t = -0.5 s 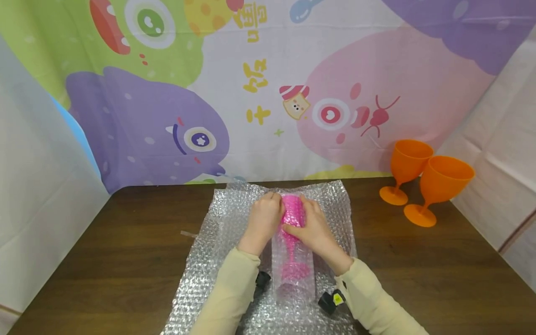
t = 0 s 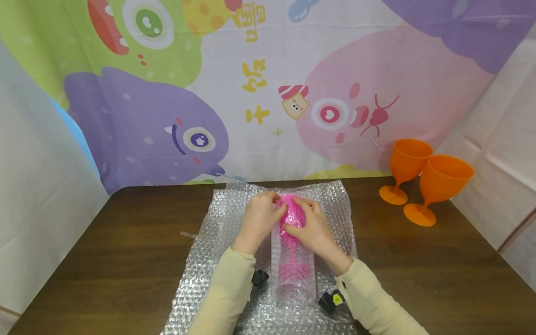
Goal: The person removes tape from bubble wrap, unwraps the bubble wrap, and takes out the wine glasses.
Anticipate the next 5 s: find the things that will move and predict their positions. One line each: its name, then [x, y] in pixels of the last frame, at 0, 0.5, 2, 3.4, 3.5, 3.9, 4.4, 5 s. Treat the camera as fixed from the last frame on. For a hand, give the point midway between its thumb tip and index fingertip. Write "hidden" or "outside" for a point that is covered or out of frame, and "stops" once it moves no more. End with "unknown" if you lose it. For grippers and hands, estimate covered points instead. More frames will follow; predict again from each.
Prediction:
pink plastic wine glass: [291, 234] [290, 234] [291, 232] [299, 233] [300, 233] [303, 232] [308, 231] [308, 230]
pink-tinted bubble wrap sheet: [293, 250] [291, 250] [282, 247] [283, 248] [284, 248] [285, 246] [287, 246] [289, 245]
left hand: [279, 199] [271, 195] [247, 207] [239, 205] [241, 207] stops
right hand: [286, 209] [285, 211] [285, 214] [305, 205] [307, 204] [309, 203] [315, 199] [325, 199]

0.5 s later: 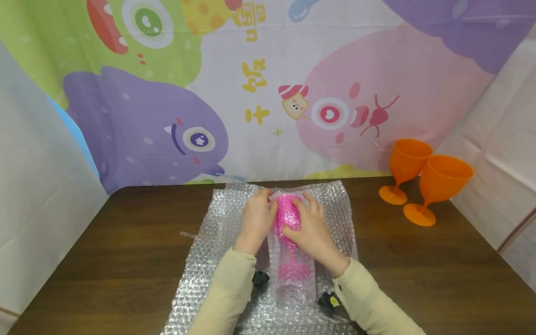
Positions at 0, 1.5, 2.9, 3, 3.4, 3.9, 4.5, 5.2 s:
pink plastic wine glass: [290, 234] [291, 232] [299, 233] [300, 233] [302, 232] [307, 232] [308, 230] [292, 230]
left hand: [271, 195] [247, 207] [239, 205] [241, 207] [242, 207] [243, 208] [241, 210] [240, 212]
right hand: [285, 211] [285, 214] [305, 205] [307, 204] [309, 203] [315, 199] [325, 199] [331, 205]

